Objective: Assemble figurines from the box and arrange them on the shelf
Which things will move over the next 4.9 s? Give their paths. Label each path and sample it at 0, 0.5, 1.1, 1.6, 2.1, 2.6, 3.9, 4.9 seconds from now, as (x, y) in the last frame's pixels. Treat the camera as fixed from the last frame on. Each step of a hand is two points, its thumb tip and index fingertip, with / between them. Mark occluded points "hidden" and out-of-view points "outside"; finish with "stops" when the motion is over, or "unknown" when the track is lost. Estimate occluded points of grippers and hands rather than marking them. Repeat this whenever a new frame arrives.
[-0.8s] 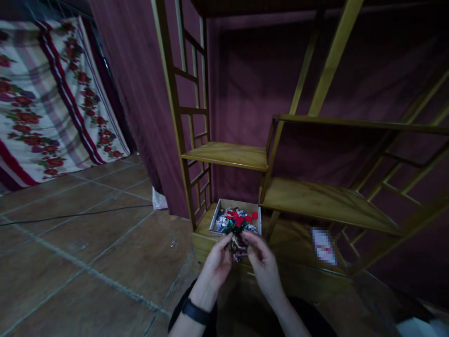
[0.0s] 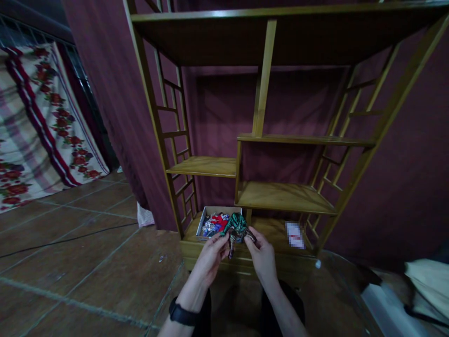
green and brown action figurine: (237, 229) (238, 223) (248, 211) (264, 215) (274, 224) (256, 209) (274, 192) (274, 203)
left hand: (230, 237)/(232, 231) (233, 231)/(234, 229) (246, 223)/(241, 215) (259, 231)/(254, 220) (261, 240)/(261, 230) (248, 222)/(247, 215) (270, 205)/(265, 202) (267, 215)/(263, 212)
right hand: (247, 238)/(247, 228) (253, 237)/(252, 224) (260, 226)/(260, 215) (260, 225)/(258, 217) (272, 220)/(268, 209) (272, 219)/(271, 205) (291, 212)/(288, 208) (283, 221)/(278, 214)

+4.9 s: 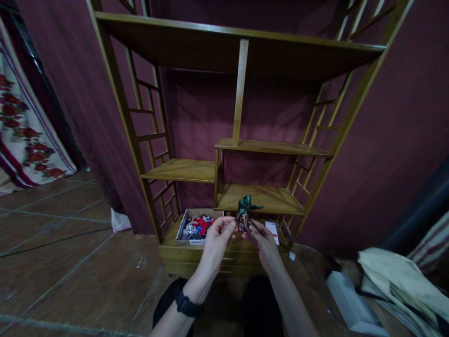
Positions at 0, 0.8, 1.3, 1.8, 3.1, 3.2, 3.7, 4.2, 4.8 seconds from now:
green and brown action figurine: (244, 211) (237, 225) (246, 227) (240, 224) (238, 214) (239, 212) (254, 204) (263, 193) (280, 169)
left hand: (236, 224)/(234, 220) (234, 239)/(231, 229) (239, 240)/(235, 231) (228, 230)/(231, 229) (234, 227)/(233, 221) (235, 226)/(233, 218) (247, 217)/(242, 210) (257, 205)/(251, 199) (272, 178)/(266, 170)
right hand: (252, 227)/(249, 221) (244, 241)/(242, 234) (248, 242)/(246, 239) (248, 238)/(250, 233) (254, 235)/(254, 226) (255, 233)/(255, 223) (263, 225)/(264, 213) (272, 209)/(273, 200) (287, 190)/(283, 186)

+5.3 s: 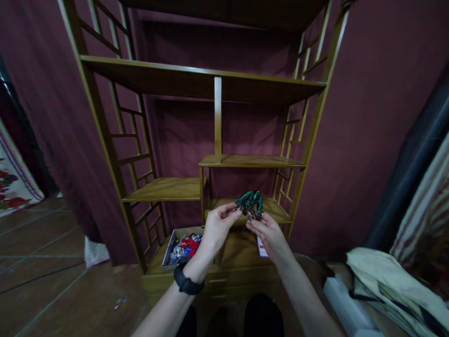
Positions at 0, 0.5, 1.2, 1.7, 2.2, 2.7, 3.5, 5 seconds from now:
green and brown action figurine: (250, 203) (228, 251) (227, 266) (240, 269) (243, 277) (241, 287) (217, 272) (218, 275)
left hand: (242, 212)/(239, 204) (222, 264)/(220, 259) (219, 278)/(219, 279) (230, 280)/(232, 277) (231, 289)/(237, 275) (226, 304)/(234, 288) (215, 288)/(212, 288) (214, 291)/(212, 293)
right hand: (255, 221)/(256, 214) (232, 266)/(235, 259) (230, 277)/(233, 273) (238, 280)/(239, 273) (238, 283)/(238, 274) (237, 289)/(237, 283) (224, 283)/(225, 276) (225, 285)/(226, 280)

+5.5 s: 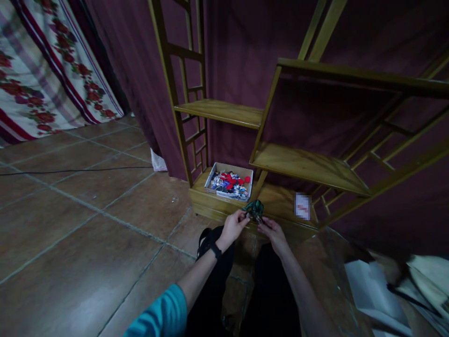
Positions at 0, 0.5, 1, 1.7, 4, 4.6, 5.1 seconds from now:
green and brown action figurine: (255, 210) (262, 218) (256, 212) (252, 209) (274, 225) (258, 207) (256, 214)
left hand: (249, 220)/(247, 218) (253, 230)/(255, 222) (249, 222)/(248, 222) (248, 215)/(248, 217) (258, 231)/(268, 224) (251, 217)/(251, 212) (252, 222)/(251, 223)

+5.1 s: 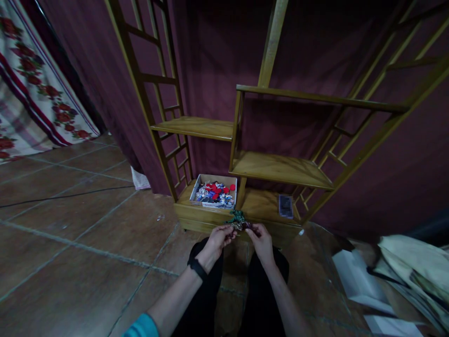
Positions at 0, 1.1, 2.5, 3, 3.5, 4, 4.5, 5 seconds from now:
green and brown action figurine: (239, 220) (240, 217) (261, 229) (270, 242) (273, 241) (262, 211) (266, 190) (312, 148)
left hand: (235, 228)/(235, 229) (235, 227)/(234, 227) (251, 258)/(261, 244) (258, 267)/(271, 256) (256, 264)/(267, 251) (250, 227)/(251, 222) (258, 209)/(256, 202) (298, 171)/(289, 160)
right hand: (249, 230)/(249, 228) (257, 230)/(254, 224) (259, 237)/(257, 229) (263, 241)/(256, 233) (265, 242)/(258, 235) (271, 232)/(272, 222) (280, 219)/(283, 209) (317, 184)/(318, 173)

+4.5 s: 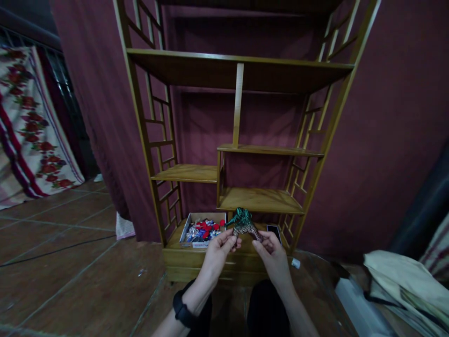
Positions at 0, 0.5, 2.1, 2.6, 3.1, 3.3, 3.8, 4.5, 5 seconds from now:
green and brown action figurine: (243, 221) (260, 192) (283, 137) (282, 137) (283, 137) (284, 139) (284, 139) (284, 139) hidden
left hand: (238, 237)/(238, 231) (256, 206)/(252, 198) (277, 143)/(275, 138) unknown
right hand: (255, 243)/(258, 234) (272, 212)/(274, 204) (286, 148)/(288, 146) (286, 147)/(288, 147) (289, 148)/(290, 147) (291, 147)/(292, 146) (279, 206)/(275, 204) (218, 244)/(216, 245) (203, 233)/(201, 234)

